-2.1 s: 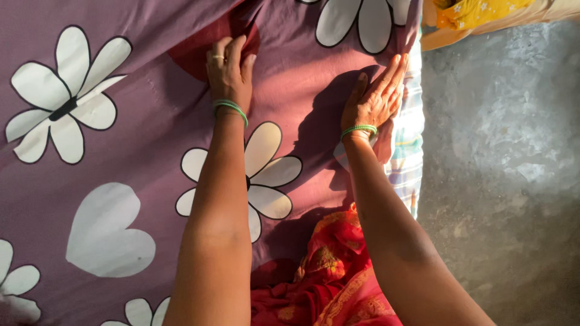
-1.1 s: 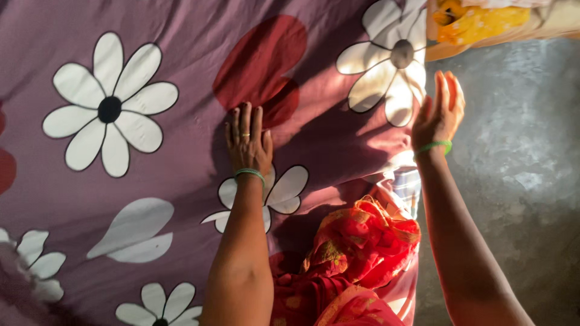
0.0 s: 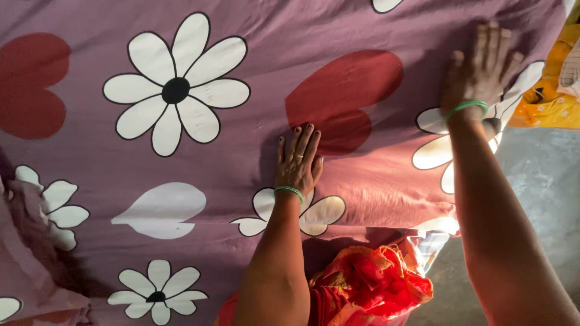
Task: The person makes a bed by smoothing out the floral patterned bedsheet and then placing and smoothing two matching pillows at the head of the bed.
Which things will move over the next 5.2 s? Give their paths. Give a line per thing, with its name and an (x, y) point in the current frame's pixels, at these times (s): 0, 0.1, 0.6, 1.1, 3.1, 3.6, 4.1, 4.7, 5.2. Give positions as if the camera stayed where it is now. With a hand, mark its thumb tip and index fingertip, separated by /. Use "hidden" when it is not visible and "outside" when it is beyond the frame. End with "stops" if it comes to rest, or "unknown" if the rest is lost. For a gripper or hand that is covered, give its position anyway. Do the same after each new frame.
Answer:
purple floral bedsheet: (245, 154) (241, 157) (240, 155) (245, 158) (220, 223) (222, 240) (224, 256) (241, 267) (243, 268)
left hand: (320, 159)/(317, 131) (321, 158)/(316, 130) (319, 158)/(316, 138) (321, 156)/(319, 129) (325, 174)/(319, 154) unknown
right hand: (453, 61)/(478, 34) (510, 74)/(541, 65) (295, 74)/(304, 38) (406, 166)/(436, 156) (374, 184)/(396, 176) unknown

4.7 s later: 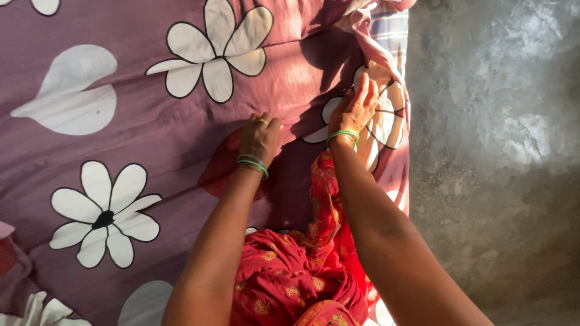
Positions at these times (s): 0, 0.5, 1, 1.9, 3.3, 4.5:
purple floral bedsheet: (181, 136) (185, 139) (191, 152) (182, 195) hidden (193, 259)
left hand: (280, 126)/(278, 119) (295, 172)/(297, 170) (260, 157)/(252, 135) (260, 158)/(248, 133) unknown
right hand: (350, 92)/(364, 75) (380, 161)/(378, 147) (408, 128)/(413, 119) (316, 125)/(322, 97) unknown

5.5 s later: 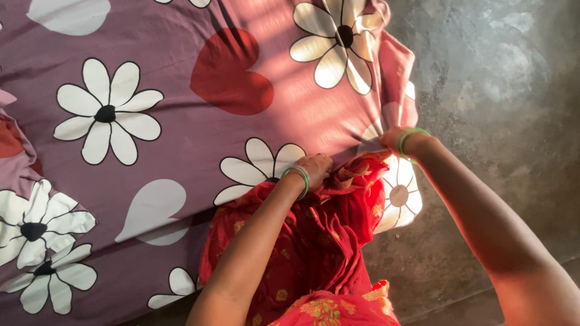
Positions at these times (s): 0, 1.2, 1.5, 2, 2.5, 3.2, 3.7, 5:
purple floral bedsheet: (190, 122) (195, 139) (191, 148) (194, 161) (196, 166) (206, 174) (207, 168) (210, 159)
left hand: (324, 176)/(326, 169) (285, 149)/(261, 108) (286, 148)/(262, 107) (278, 151)/(265, 115) (274, 182)/(265, 148) (298, 214)/(292, 203) (303, 225)/(305, 222) (232, 196)/(220, 173)
right hand: (387, 147)/(387, 147) (367, 44)/(372, 19) (319, 71)/(319, 49) (283, 137)/(282, 111) (283, 213)/(281, 195) (385, 180)/(393, 172) (405, 206)/(408, 206) (410, 182)/(428, 170)

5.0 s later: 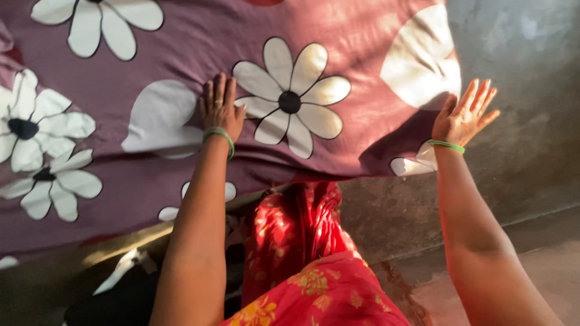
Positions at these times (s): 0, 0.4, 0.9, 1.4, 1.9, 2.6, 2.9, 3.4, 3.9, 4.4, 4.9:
purple floral bedsheet: (217, 63) (215, 100) (210, 125) (180, 120) (156, 103) (102, 93) (23, 27) stops
left hand: (245, 105)/(232, 76) (228, 132)/(223, 111) (215, 190)/(219, 186) (175, 182)/(172, 178) (106, 171)/(71, 164) (103, 172)/(72, 164) (103, 184)/(76, 167) (48, 165)/(57, 158) outside outside outside
right hand: (448, 95)/(471, 79) (363, 106)/(368, 84) (285, 189)/(278, 184) (226, 176)/(220, 168) (205, 126)/(199, 101) (202, 128)/(198, 101) (173, 136)/(151, 114) (97, 137)/(97, 133) outside outside (62, 55)/(77, 40)

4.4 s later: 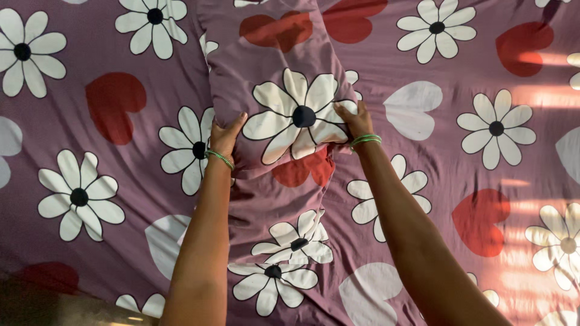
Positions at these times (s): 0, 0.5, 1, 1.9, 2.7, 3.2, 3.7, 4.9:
purple floral bedsheet: (340, 190) (340, 190) (340, 190) (340, 190) (340, 190) (340, 190) (340, 190) (374, 216)
floral pillow with central red heart: (281, 72) (295, 157) (296, 170) (499, 244) (556, 284) (542, 282) (561, 288) (554, 294)
left hand: (246, 117)/(230, 110) (231, 218)/(218, 201) (261, 180)/(242, 166) (458, 236)/(438, 218) (512, 283)/(492, 268) (504, 292)/(490, 272) (516, 319)/(535, 280) (414, 270)/(425, 249)
right hand: (338, 108)/(346, 108) (362, 220)/(361, 206) (348, 175)/(351, 172) (558, 260)/(560, 254) outside outside (542, 276)/(569, 272) (482, 290)/(502, 282)

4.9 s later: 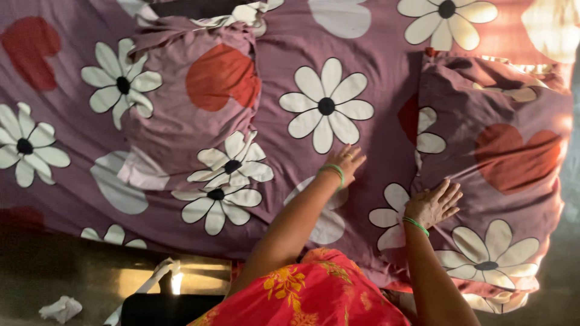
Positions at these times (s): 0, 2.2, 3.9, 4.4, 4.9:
purple floral bedsheet: (299, 127) (226, 105) stops
floral pillow with central red heart: (489, 177) (122, 38) stops
floral pillow with loose cover: (195, 104) (194, 101) (188, 76) outside (223, 49)
left hand: (352, 179)/(363, 157) (141, 70)/(126, 58) (139, 24)/(142, 28) (120, 8)/outside (186, 136)/(184, 122)
right hand: (425, 190)/(445, 179) (257, 73)/(262, 58) (225, 21)/(235, 14) outside (282, 101)/(271, 96)

